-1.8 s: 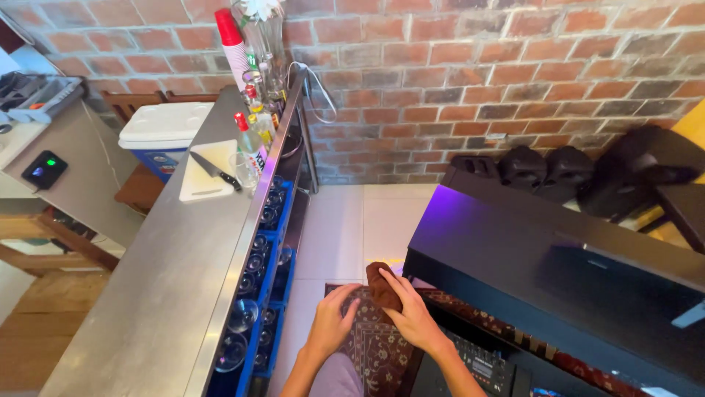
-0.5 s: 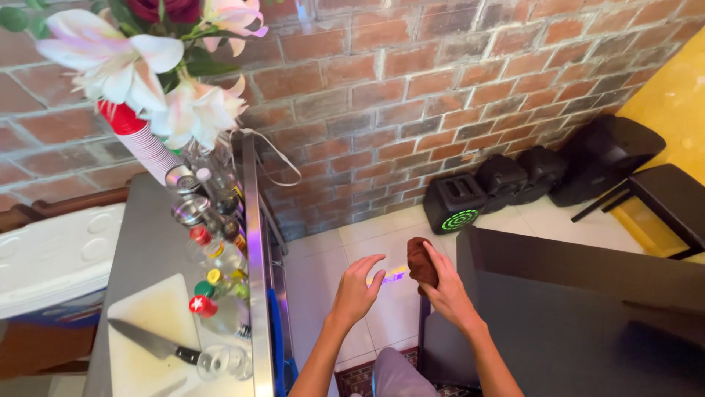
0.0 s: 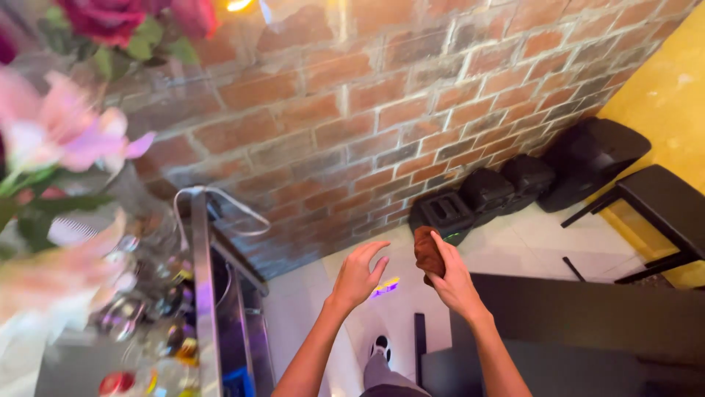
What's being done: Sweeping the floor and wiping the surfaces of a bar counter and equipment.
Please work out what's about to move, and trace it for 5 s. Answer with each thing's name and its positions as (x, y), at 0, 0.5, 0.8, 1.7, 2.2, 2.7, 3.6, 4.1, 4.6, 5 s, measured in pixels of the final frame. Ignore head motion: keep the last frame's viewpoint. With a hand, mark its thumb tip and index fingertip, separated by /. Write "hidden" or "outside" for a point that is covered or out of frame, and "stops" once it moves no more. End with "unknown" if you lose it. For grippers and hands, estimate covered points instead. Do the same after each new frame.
brown cleaning cloth: (428, 253) (470, 191) (496, 176) (565, 229) (540, 366) (576, 386) (513, 353) (545, 366) (624, 380) (628, 384)
left hand: (387, 260)/(386, 244) (430, 185)/(431, 172) (457, 162)/(461, 152) (539, 164)/(552, 164) (551, 236)/(564, 240) (539, 292)/(553, 295) (516, 283)/(528, 290) (532, 300)/(544, 305) (561, 310)/(571, 313) (558, 325)/(568, 325)
right hand: (429, 274)/(435, 232) (468, 209)/(478, 173) (491, 193)/(508, 161) (543, 234)/(590, 230) (508, 332)/(553, 359) (546, 354)/(588, 373) (486, 329)/(521, 332) (520, 335)/(556, 347) (596, 347)/(635, 359) (595, 351)/(635, 362)

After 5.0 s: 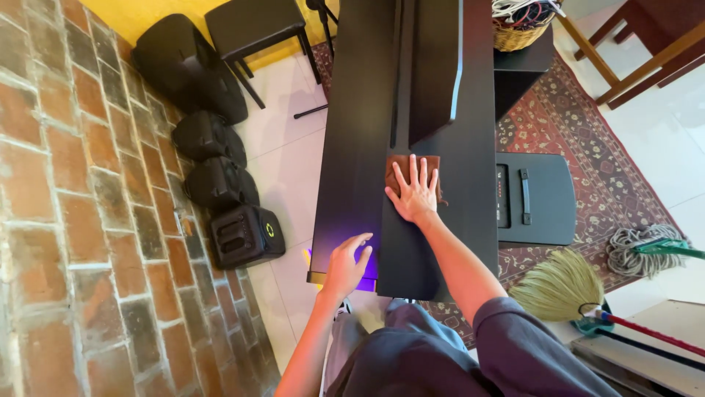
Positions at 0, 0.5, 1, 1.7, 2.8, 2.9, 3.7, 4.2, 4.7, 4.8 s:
brown cleaning cloth: (412, 178) (413, 249) (447, 290) (477, 198) (477, 105) (477, 108) (468, 229) (472, 260) (475, 199) (473, 193)
left hand: (369, 248)/(368, 235) (384, 280)/(385, 265) (395, 296)/(398, 281) (426, 249)/(426, 236) (435, 219)/(421, 186) (435, 219)/(421, 187) (433, 218)/(419, 190) (430, 217)/(420, 196) (480, 223)/(473, 207) (482, 221)/(473, 204)
right hand: (386, 192)/(395, 164) (387, 265)/(396, 235) (419, 305)/(429, 275) (449, 213)/(459, 185) (453, 123)/(458, 94) (453, 127)/(459, 98) (442, 250)/(451, 218) (455, 287)/(454, 253) (469, 229)/(458, 199) (470, 224)/(457, 194)

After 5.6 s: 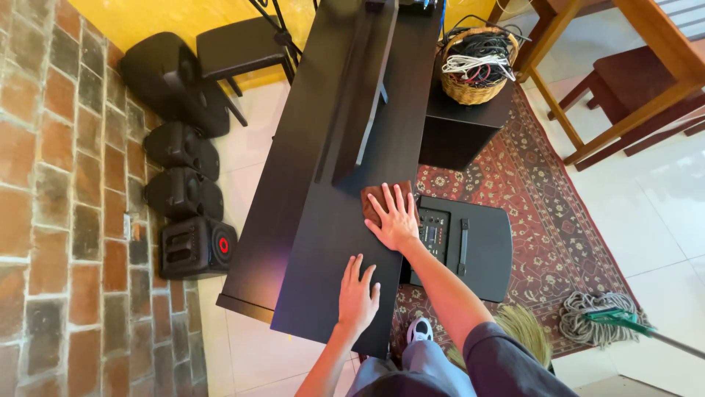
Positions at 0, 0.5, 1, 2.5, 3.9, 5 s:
brown cleaning cloth: (387, 202) (397, 171) (398, 146) (349, 119) (353, 92) (384, 107)
black piano music rest panel: (367, 94) (367, 94) (369, 75) (354, 81) (358, 77) (358, 77)
left hand: (376, 285)/(372, 267) (373, 173)/(363, 156) (366, 141)/(364, 124) (337, 128)/(331, 112) (336, 128)/(334, 113) (352, 132)/(346, 112)
right hand: (367, 223)/(370, 194) (377, 191)/(380, 164) (380, 169)/(381, 142) (358, 109)/(351, 104) (350, 94)/(357, 82) (385, 108)/(386, 97)

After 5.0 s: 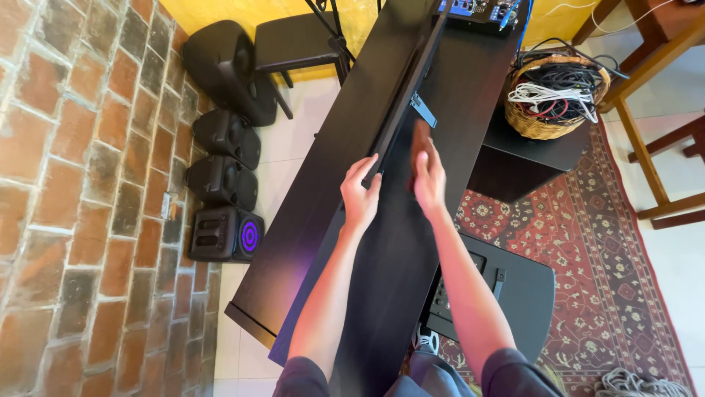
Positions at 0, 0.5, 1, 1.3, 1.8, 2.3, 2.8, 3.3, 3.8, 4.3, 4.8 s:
brown cleaning cloth: (421, 149) (382, 289) (423, 202) (448, 113) (402, 154) (382, 207) (402, 248) (378, 266) outside (275, 362) (298, 311)
black piano music rest panel: (404, 97) (412, 108) (413, 113) (406, 129) stops
left hand: (378, 175)/(375, 154) (391, 184)/(390, 165) (396, 190)/(397, 170) (377, 206)/(371, 187) (359, 226)/(351, 210) (356, 241)/(346, 226) (317, 298)/(307, 285) (279, 363)/(269, 351) outside outside/(206, 396) outside
right hand: (421, 151)/(426, 137) (369, 324)/(355, 296) (417, 223)/(412, 204) (443, 135)/(443, 112) (389, 177)/(388, 161) (366, 235)/(363, 217) (400, 260)/(397, 245) (364, 290)/(366, 251) outside (275, 374)/(277, 349) (279, 329)/(291, 292)

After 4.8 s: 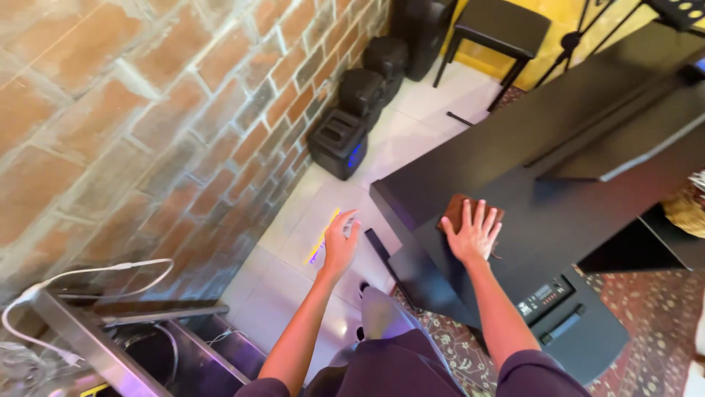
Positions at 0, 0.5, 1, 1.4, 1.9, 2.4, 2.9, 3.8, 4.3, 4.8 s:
brown cleaning cloth: (468, 216) (487, 187) (505, 180) (505, 179) (487, 180) (504, 172) (526, 164) (561, 137) (605, 111) (645, 85)
left hand: (358, 222)/(357, 210) (336, 147)/(337, 138) (366, 98)/(369, 92) (408, 86)/(415, 84) (425, 65)/(433, 66) (448, 63)/(455, 65) (504, 71)/(511, 75) (575, 103)/(582, 109) (616, 77)/(622, 83) (648, 54)/(654, 59)
right hand: (444, 220)/(469, 199) (461, 187)/(495, 171) (479, 181)/(511, 164) (480, 179)/(511, 163) (464, 176)/(498, 169) (487, 162)/(513, 170) (504, 162)/(532, 155) (541, 132)/(574, 135) (586, 106)/(617, 110) (624, 81)/(657, 83)

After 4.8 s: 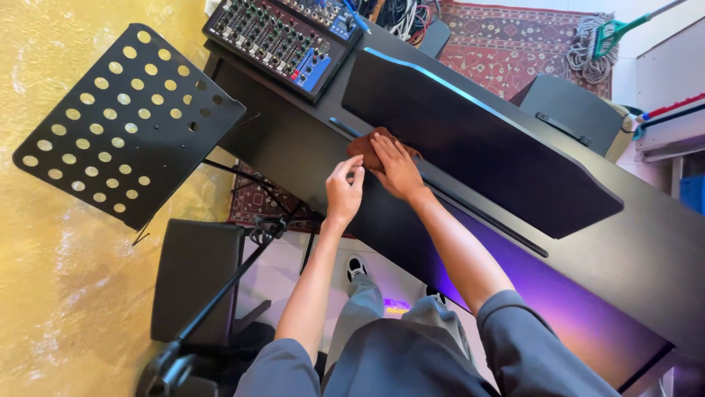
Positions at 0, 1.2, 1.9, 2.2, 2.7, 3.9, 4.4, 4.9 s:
brown cleaning cloth: (378, 149) (406, 160) (532, 235) (530, 207) (594, 203) (396, 86) (392, 101) (542, 207)
left hand: (361, 167)/(361, 156) (365, 161)/(368, 152) (405, 169)/(409, 161) (440, 174)/(445, 166) (475, 186)/(480, 176) (370, 157)/(374, 148) (367, 150)/(370, 140) (408, 161)/(411, 152)
right hand: (372, 172)/(373, 138) (401, 184)/(403, 150) (529, 250)/(546, 231) (528, 222)/(549, 205) (571, 219)/(603, 200) (388, 115)/(389, 71) (390, 118)/(383, 86) (533, 226)/(540, 197)

